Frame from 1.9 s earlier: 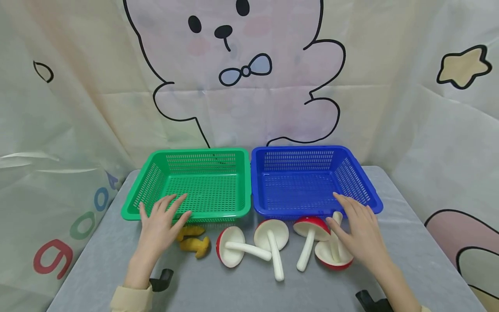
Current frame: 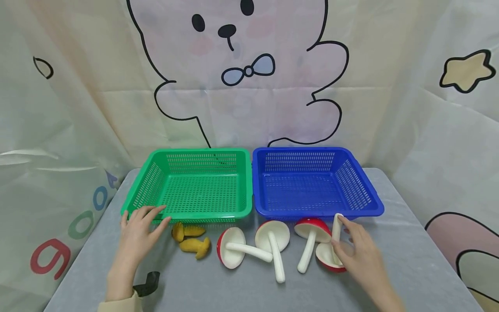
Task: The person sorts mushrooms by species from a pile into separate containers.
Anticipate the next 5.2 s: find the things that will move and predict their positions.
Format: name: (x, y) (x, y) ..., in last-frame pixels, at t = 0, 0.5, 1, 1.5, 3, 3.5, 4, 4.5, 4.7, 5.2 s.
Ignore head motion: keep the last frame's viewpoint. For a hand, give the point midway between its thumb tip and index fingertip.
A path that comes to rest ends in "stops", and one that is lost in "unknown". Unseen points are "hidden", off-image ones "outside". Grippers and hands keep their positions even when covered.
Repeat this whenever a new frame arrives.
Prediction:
red-capped mushroom with white stem: (334, 247) (334, 246) (334, 245) (335, 245) (334, 218) (298, 203) (268, 194) (247, 190) (241, 190) (228, 190)
right hand: (340, 230) (339, 232) (341, 230) (341, 231) (337, 203) (301, 190) (267, 178) (246, 175) (239, 174) (224, 173)

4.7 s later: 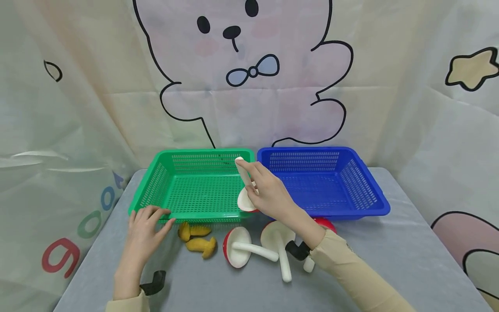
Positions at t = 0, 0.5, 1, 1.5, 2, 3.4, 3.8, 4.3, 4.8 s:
red-capped mushroom with white stem: (247, 190) (235, 190) (231, 193) (230, 199) (229, 200) (232, 196) stops
right hand: (245, 174) (230, 174) (222, 178) (218, 186) (218, 197) (232, 214) (237, 221) (242, 232) (244, 240)

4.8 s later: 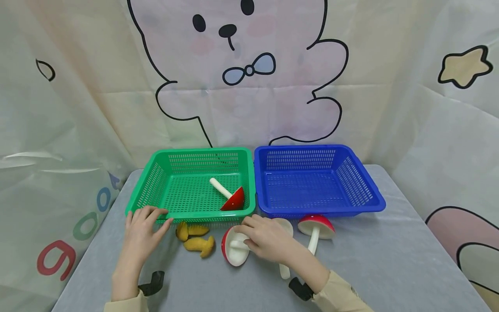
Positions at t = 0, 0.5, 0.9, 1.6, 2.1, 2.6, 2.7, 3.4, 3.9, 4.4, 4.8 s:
red-capped mushroom with white stem: (242, 246) (242, 246) (242, 245) (242, 246) (242, 246) (240, 241) (240, 240) (233, 236) (228, 227) (215, 210) (208, 198)
right hand: (242, 238) (244, 244) (244, 246) (244, 248) (244, 248) (244, 242) (244, 241) (239, 238) (235, 228) (221, 212) (211, 199)

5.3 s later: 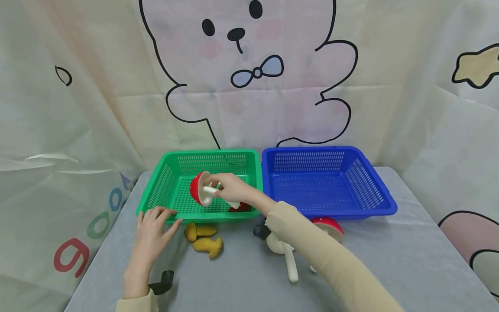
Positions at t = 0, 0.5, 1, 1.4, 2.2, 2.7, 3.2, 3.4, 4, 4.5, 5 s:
red-capped mushroom with white stem: (209, 191) (209, 197) (210, 203) stops
right hand: (211, 192) (208, 196) (211, 198) (218, 195) (238, 208) (251, 224) (271, 241) (278, 246) (290, 258) (291, 266) (288, 269)

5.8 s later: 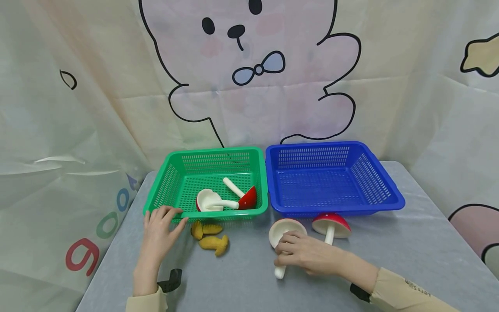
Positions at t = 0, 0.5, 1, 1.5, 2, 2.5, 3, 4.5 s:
red-capped mushroom with white stem: (285, 243) (278, 237) (269, 231) (255, 212) (245, 176) (239, 161) (242, 165) (239, 178)
right hand: (287, 264) (280, 254) (269, 243) (254, 212) (245, 163) (236, 148) (235, 152) (238, 168)

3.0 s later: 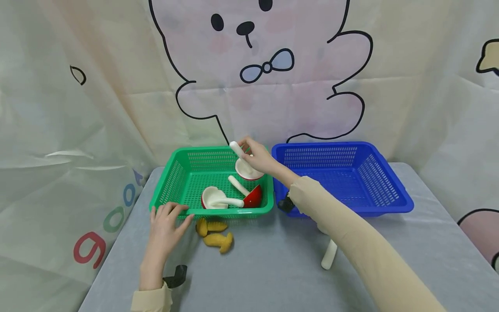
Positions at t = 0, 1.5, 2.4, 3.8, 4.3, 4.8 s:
red-capped mushroom with white stem: (248, 164) (245, 176) stops
right hand: (241, 150) (244, 167) (260, 178) (289, 208) (303, 221) (313, 231)

